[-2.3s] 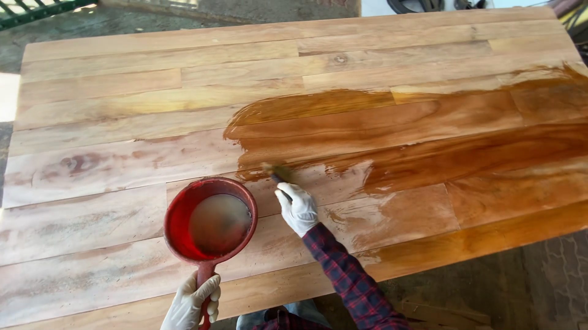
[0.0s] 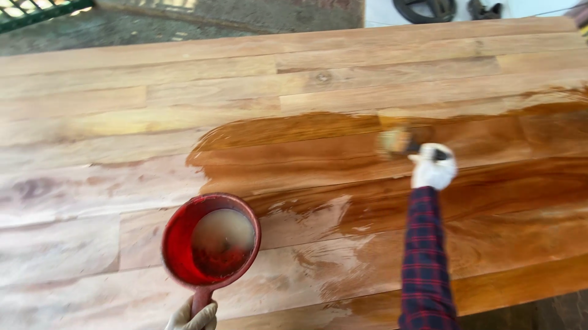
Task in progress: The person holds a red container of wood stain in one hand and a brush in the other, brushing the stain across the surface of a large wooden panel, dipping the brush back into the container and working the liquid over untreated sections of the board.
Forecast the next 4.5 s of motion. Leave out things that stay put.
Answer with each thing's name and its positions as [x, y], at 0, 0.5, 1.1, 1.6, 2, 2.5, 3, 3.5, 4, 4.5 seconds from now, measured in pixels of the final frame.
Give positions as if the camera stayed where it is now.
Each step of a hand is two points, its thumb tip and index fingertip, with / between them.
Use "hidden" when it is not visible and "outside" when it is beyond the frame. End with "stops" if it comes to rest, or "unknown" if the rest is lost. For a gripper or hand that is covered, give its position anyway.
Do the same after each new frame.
red plastic dipper with handle: [211, 242] [141, 274] [128, 287] [154, 277] [199, 269] [241, 260] [252, 251] [201, 251] [107, 262] [101, 263]
paintbrush with black handle: [412, 147] [227, 218] [382, 219] [272, 258] [305, 264] [251, 258] [297, 243] [362, 250] [234, 263] [321, 232]
left hand: [211, 306]/[208, 297] outside outside outside outside [240, 326]/[235, 321] [250, 312]/[247, 312] [195, 319]/[198, 319] outside outside/[105, 329]
right hand: [428, 142]/[430, 145] [223, 237]/[229, 230] [377, 226]/[378, 230] [290, 258]/[291, 251] [342, 274]/[341, 263] [265, 274]/[267, 262] [338, 245]/[334, 242] [401, 266]/[395, 263] [266, 259]/[270, 255] [315, 250]/[320, 240]

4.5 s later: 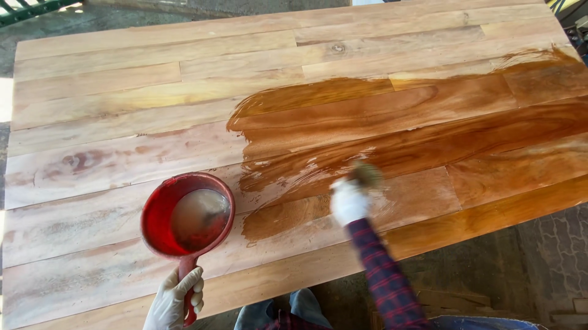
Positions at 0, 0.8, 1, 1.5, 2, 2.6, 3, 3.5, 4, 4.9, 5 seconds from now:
red plastic dipper with handle: [187, 215] [185, 221] [181, 225] [191, 224] [202, 214] [214, 216] [222, 216] [232, 238] [215, 228] [211, 221] [211, 222]
paintbrush with black handle: [357, 179] [366, 155] [260, 176] [417, 149] [283, 210] [362, 207] [344, 220] [396, 226] [346, 230] [334, 248] [386, 237]
left hand: [198, 269]/[199, 269] [203, 272]/[202, 271] [201, 277]/[200, 276] [207, 278]/[207, 276] [211, 267]/[212, 267] [215, 267]/[216, 268] [230, 271]/[229, 273] [249, 290]/[251, 289] [225, 282]/[227, 282] [219, 276]/[220, 275] [219, 278]/[221, 278]
right hand: [354, 195]/[357, 185] [345, 151]/[348, 148] [263, 183]/[265, 182] [413, 147]/[414, 150] [295, 213]/[296, 208] [344, 227]/[352, 213] [361, 221]/[360, 217] [376, 241]/[379, 239] [360, 223]/[361, 221] [350, 249]/[351, 244] [404, 241]/[406, 237]

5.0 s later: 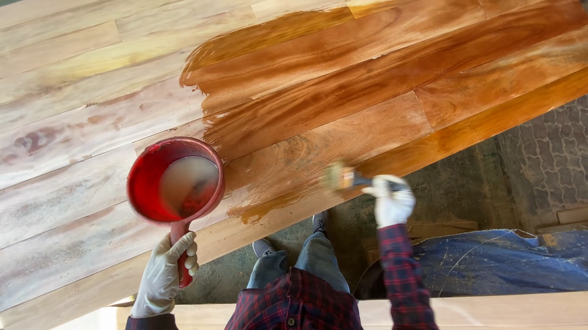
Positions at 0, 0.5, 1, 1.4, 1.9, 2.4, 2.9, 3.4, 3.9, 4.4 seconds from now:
red plastic dipper with handle: [175, 181] [177, 180] [166, 186] [158, 187] [142, 184] [137, 180] [126, 185] [150, 177] [139, 181] [150, 176]
paintbrush with black handle: [358, 180] [265, 226] [407, 170] [244, 224] [384, 165] [213, 244] [382, 191] [226, 250] [377, 187] [233, 221]
left hand: [190, 234]/[194, 234] [191, 234]/[195, 233] [182, 237]/[186, 240] [174, 238]/[179, 237] [152, 240]/[159, 239] [138, 238]/[144, 238] [128, 244]/[135, 243] [147, 236]/[154, 236] [139, 238]/[145, 238] [151, 232]/[157, 233]
right hand: [376, 181]/[378, 177] [264, 247]/[264, 245] [405, 174]/[408, 171] [254, 234]/[255, 233] [380, 176]/[383, 174] [224, 254]/[228, 248] [377, 201]/[380, 202] [231, 264]/[236, 259] [371, 193]/[377, 189] [247, 229]/[248, 220]

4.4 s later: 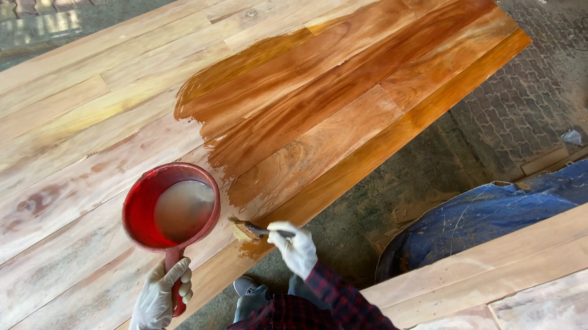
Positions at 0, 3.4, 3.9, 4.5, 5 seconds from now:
red plastic dipper with handle: [171, 207] [180, 214] [201, 200] [229, 182] [231, 191]
paintbrush with black handle: [258, 230] [351, 85] [256, 108] [326, 72] [378, 50]
left hand: [184, 260]/[188, 261] [206, 255]/[200, 255] unknown
right hand: [273, 234]/[271, 225] [342, 83]/[344, 81] [266, 96]/[262, 98] [328, 77]/[325, 78] [374, 49]/[371, 50]

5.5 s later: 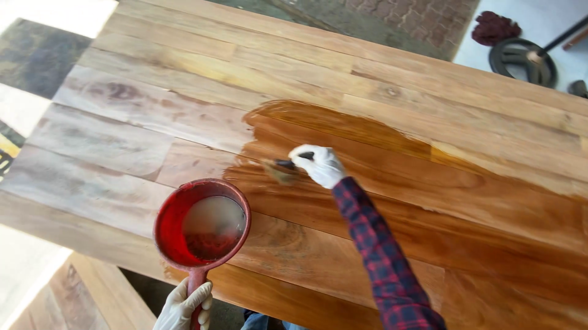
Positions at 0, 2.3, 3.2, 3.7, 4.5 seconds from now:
red plastic dipper with handle: [201, 225] [395, 277] [449, 303] [480, 311] [426, 294]
paintbrush with black handle: [286, 165] outside outside outside [438, 294]
left hand: [211, 282]/[208, 288] outside outside outside outside
right hand: [294, 160]/[292, 157] outside outside outside [441, 298]/[442, 292]

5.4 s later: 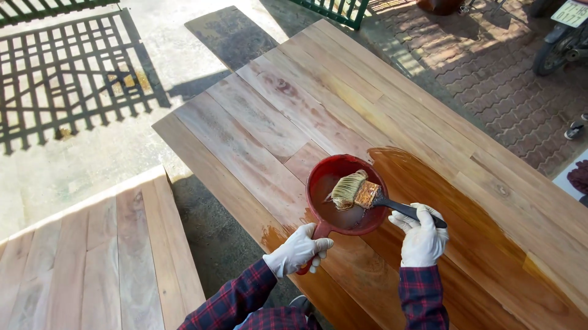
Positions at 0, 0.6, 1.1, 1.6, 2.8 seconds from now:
red plastic dipper with handle: [347, 195] [287, 131] [228, 94] [219, 115] [205, 96]
paintbrush with black handle: [381, 200] [375, 159] [309, 116] [372, 163] [353, 173]
left hand: [333, 241]/[325, 242] [270, 167]/[268, 170] [210, 129]/[209, 134] [188, 143]/[192, 142] [179, 128]/[182, 132]
right hand: [423, 207]/[417, 206] [407, 176]/[400, 175] [296, 112]/[299, 116] [389, 161]/[392, 163] [339, 169]/[342, 174]

